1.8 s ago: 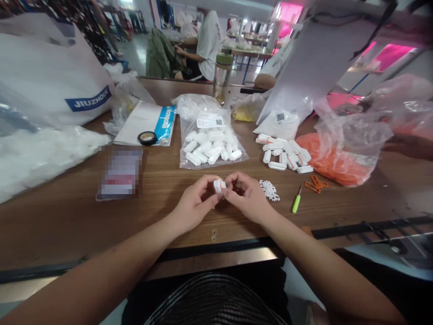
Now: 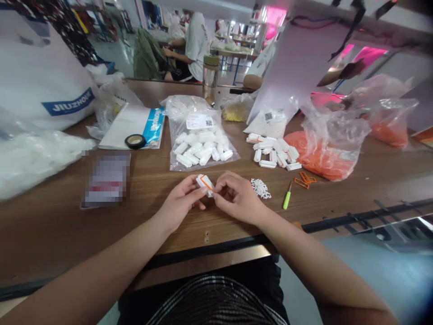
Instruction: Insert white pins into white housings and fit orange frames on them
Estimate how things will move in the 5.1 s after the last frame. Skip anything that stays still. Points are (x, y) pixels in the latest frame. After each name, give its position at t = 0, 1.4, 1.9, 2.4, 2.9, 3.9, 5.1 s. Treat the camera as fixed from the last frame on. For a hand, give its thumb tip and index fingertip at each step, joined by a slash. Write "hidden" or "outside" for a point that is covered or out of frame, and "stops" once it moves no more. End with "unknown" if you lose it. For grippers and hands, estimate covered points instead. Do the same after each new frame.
white housing with orange frame: (206, 185) (205, 185) (206, 186) (210, 193) (211, 196) (207, 186) (207, 188)
left hand: (209, 188)/(208, 180) (207, 191)/(209, 171) (208, 194)/(212, 172) (209, 199)/(217, 179) (212, 204)/(218, 181) (208, 195)/(211, 173) (204, 185)/(212, 182)
right hand: (216, 196)/(218, 197) (212, 192)/(215, 192) (213, 193)/(214, 190) (213, 193)/(212, 193) (213, 189)/(214, 196) (213, 192)/(216, 195) (208, 196)/(207, 192)

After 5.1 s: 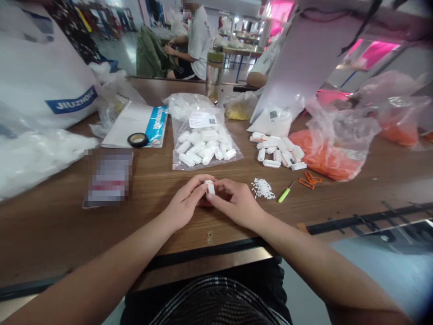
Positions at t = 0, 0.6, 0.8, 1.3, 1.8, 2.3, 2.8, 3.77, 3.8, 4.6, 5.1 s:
white housing with orange frame: (210, 188) (278, 154) hidden hidden hidden hidden hidden hidden hidden hidden hidden
white plastic housing: hidden hidden hidden hidden (226, 153) (226, 172) (214, 193) (216, 190) (216, 190) (216, 202) (212, 205)
left hand: (208, 185)/(215, 182) (215, 192)/(217, 181) (216, 192)/(217, 181) (217, 196)/(220, 189) (217, 197)/(221, 192) (213, 193)/(213, 177) (217, 201)/(218, 189) (213, 195)/(218, 185) (213, 195)/(217, 186) (215, 208)/(212, 205) (209, 210)/(208, 207)
right hand: (212, 196)/(210, 192) (276, 157)/(278, 156) (297, 148)/(298, 146) (269, 152)/(266, 153) (230, 156)/(223, 152) (229, 177)/(226, 168) (223, 198)/(223, 190) (223, 197)/(222, 189) (224, 197)/(223, 190) (278, 197)/(278, 198) (283, 195)/(278, 195)

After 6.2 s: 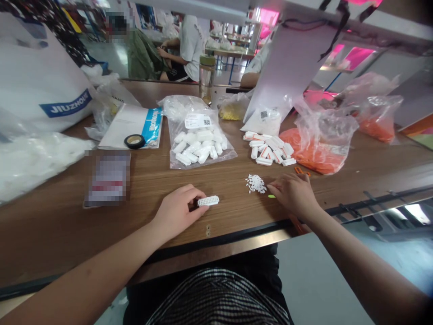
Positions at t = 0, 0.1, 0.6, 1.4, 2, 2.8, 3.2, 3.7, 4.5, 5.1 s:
green-handled awl: (273, 196) (273, 196) (273, 196) (273, 196) (273, 196) (287, 199) (279, 183) (253, 166) stops
right hand: (271, 184)/(271, 191) (271, 184)/(272, 190) (208, 198)/(208, 202) (209, 202)/(205, 205) (277, 196)/(269, 189) (278, 181)/(275, 176) (276, 183)/(270, 179) (266, 179)/(264, 180) (266, 186)/(262, 188) (246, 185)/(246, 187)

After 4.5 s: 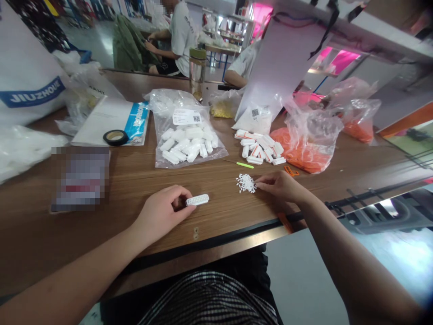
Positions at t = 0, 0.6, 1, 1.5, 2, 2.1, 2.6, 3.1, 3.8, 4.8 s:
right hand: (256, 185)/(253, 187) (235, 185)/(236, 187) (192, 200)/(192, 203) (195, 206)/(189, 208) (241, 174)/(239, 175) (248, 175)/(246, 176) (257, 176)/(255, 177) (257, 177)/(261, 182) (257, 178)/(258, 180) (195, 201)/(193, 205)

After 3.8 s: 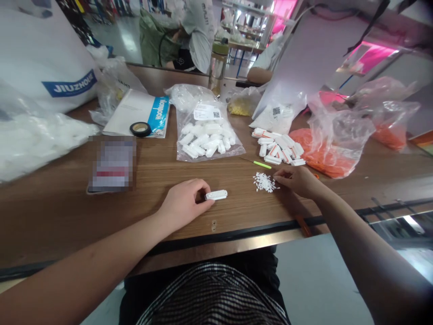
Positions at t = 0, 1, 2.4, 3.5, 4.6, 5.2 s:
right hand: (276, 178)/(276, 181) (216, 195)/(214, 199) (272, 175)/(272, 178) (214, 195)/(215, 200) (282, 187)/(282, 189) (270, 182)/(271, 185)

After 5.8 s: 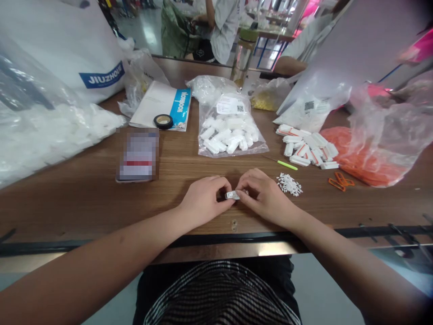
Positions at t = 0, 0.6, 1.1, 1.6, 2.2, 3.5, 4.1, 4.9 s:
right hand: (240, 191)/(239, 196) (239, 198)/(235, 199) (302, 181)/(300, 184) (303, 184)/(305, 188) (305, 184)/(303, 186) (238, 199)/(230, 198) (304, 188)/(302, 189) (300, 185)/(299, 187)

